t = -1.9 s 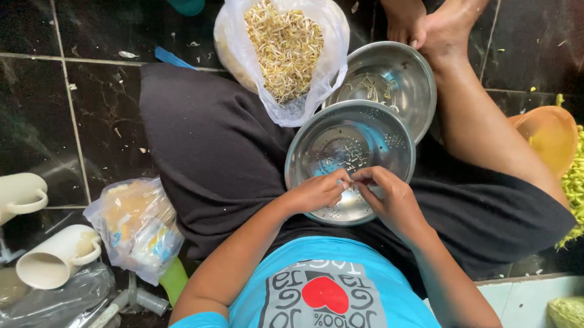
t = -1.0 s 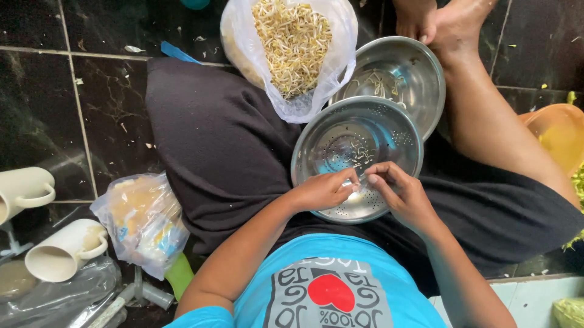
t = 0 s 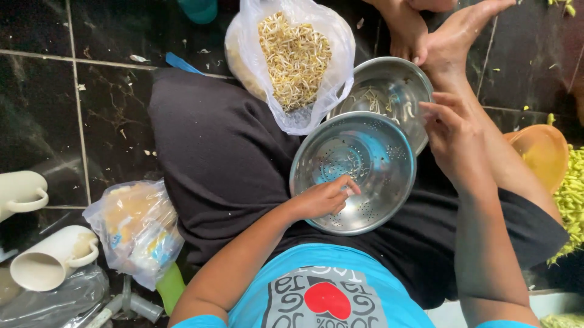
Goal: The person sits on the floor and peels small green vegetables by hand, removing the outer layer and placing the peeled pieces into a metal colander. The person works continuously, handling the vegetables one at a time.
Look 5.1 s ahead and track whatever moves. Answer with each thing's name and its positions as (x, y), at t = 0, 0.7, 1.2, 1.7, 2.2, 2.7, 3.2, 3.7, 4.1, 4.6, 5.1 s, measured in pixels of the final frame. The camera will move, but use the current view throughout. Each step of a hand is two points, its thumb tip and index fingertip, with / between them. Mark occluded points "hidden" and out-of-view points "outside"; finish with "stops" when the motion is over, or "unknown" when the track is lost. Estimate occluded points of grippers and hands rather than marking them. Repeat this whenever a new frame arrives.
bean sprout: hidden hidden (325, 103) (354, 180) (354, 188) (358, 190) (355, 187) hidden hidden hidden hidden
bean sprout: hidden hidden hidden hidden hidden hidden hidden hidden hidden (296, 87) (338, 129)
left hand: (348, 192)/(356, 196) (345, 189)/(346, 189) (344, 186)/(351, 189) (346, 181)/(355, 186) (346, 189)/(351, 196) (350, 189)/(352, 198) (349, 188)/(359, 194) (344, 190)/(361, 185) (341, 194)/(348, 184) (342, 193)/(345, 187) (341, 189)/(353, 186)
right hand: (427, 120)/(420, 107) (287, 87)/(288, 84) (324, 101)/(324, 91) (360, 183)/(358, 177) (358, 190)/(359, 187) (367, 184)/(370, 180) (366, 189)/(364, 186) (385, 84)/(377, 77) (285, 65)/(289, 64) (296, 91)/(300, 84) (341, 128)/(336, 118)

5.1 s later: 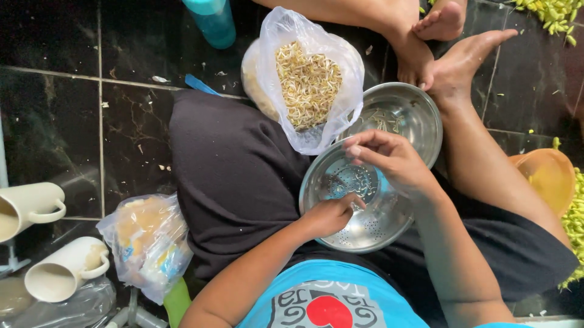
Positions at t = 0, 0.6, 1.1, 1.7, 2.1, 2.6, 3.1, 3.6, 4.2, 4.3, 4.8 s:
bean sprout: (349, 151) (360, 202) (359, 199) (359, 206) (406, 166) hidden hidden hidden hidden hidden hidden
bean sprout: hidden hidden hidden hidden hidden hidden (309, 111) (328, 129) (349, 168) (357, 183) (357, 218)
left hand: (350, 208)/(361, 206) (351, 207)/(361, 202) (354, 206)/(360, 203) (355, 209)/(356, 210) (351, 207)/(362, 188) (350, 209)/(357, 190) (349, 209)/(352, 192) (350, 209)/(358, 195) (350, 207)/(359, 198) (355, 206)/(356, 205) (350, 219)/(368, 206)
right hand: (351, 150)/(346, 141) (366, 204)/(365, 200) (364, 202)/(369, 201) (363, 206)/(364, 202) (410, 166)/(413, 165) (311, 106)/(307, 101) (310, 116)/(309, 108) (335, 124)/(335, 118) (354, 165)/(342, 161) (361, 179)/(349, 177) (363, 224)/(351, 218)

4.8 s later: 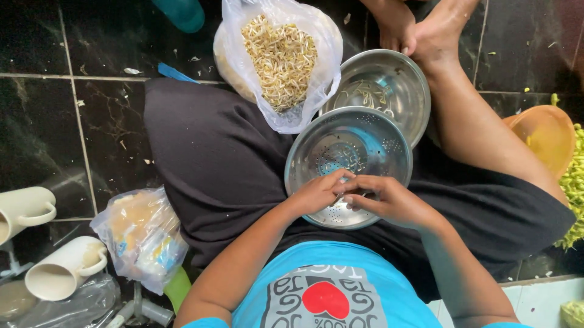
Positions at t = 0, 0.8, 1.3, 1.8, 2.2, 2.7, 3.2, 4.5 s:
bean sprout: (342, 193) (344, 175) (345, 174) (351, 181) (349, 178) (349, 177) (349, 177) (346, 183)
left hand: (336, 196)/(354, 180) (335, 178)/(350, 180) (338, 180)/(345, 185) (339, 177)/(347, 184) (340, 179)/(348, 184) (342, 178)/(347, 184) (343, 179)/(348, 185) (342, 186)/(343, 191)
right hand: (346, 198)/(335, 193) (349, 181)/(347, 174) (349, 179)/(349, 173) (366, 183)/(363, 172) (356, 183)/(357, 177) (354, 181)/(355, 175) (355, 178)/(355, 174) (356, 184)/(355, 181)

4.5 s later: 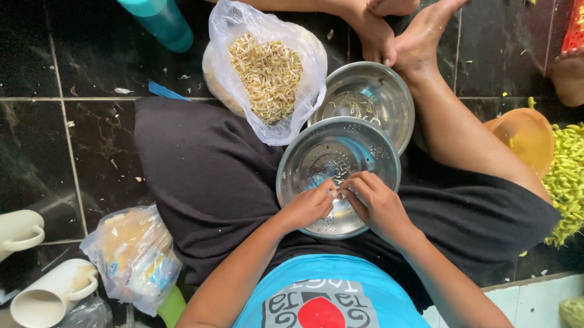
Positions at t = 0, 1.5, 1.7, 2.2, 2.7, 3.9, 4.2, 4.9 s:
bean sprout: (337, 190) (337, 194) (335, 195) (359, 91) hidden hidden hidden hidden
bean sprout: hidden hidden hidden hidden hidden (346, 163) (349, 175) (338, 191)
right hand: (346, 192)/(345, 189) (340, 197)/(340, 188) (340, 195)/(339, 191) (379, 96)/(369, 78) (267, 104)/(269, 99) (356, 155)/(353, 156) (356, 178)/(354, 171) (349, 193)/(343, 190)

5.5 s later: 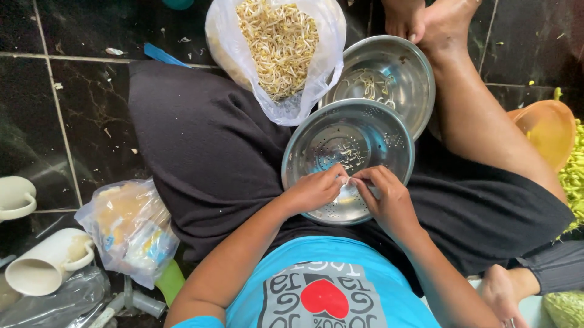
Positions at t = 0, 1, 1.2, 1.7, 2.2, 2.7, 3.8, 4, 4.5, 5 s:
left hand: (344, 179)/(343, 181) (341, 186)/(347, 194) (341, 187)/(345, 195) (338, 185)/(347, 193) (332, 185)/(351, 188) (332, 186)/(351, 183) (340, 188)/(340, 190) (340, 184)/(348, 175) (341, 180)/(341, 144) (326, 171)/(334, 132)
right hand: (354, 182)/(356, 179) (340, 157)/(345, 153) (343, 157)/(350, 153) (363, 180)/(364, 173) (353, 186)/(348, 185) (348, 187)/(345, 188) (356, 172)/(338, 164) (348, 172)/(334, 165) (341, 178)/(333, 169) (354, 168)/(348, 158)

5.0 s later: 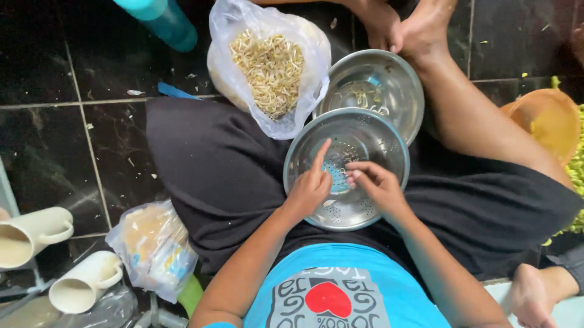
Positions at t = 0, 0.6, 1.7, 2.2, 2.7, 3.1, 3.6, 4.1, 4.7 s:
bean sprout: hidden hidden hidden hidden hidden (279, 84) (317, 116) (331, 150) (334, 173)
left hand: (325, 177)/(329, 141) (320, 171)/(329, 138) (319, 170)/(329, 139) (323, 171)/(339, 158) (325, 175)/(336, 164) (331, 177)/(340, 168) (326, 177)/(342, 171) (328, 174)/(337, 163) (325, 177)/(342, 165)
right hand: (353, 174)/(347, 165) (332, 194)/(324, 186) (340, 181)/(342, 177) (365, 89)/(350, 81) (278, 84)/(279, 86) (279, 88)/(280, 78) (320, 111)/(310, 103) (335, 153)/(330, 142) (338, 178)/(333, 169)

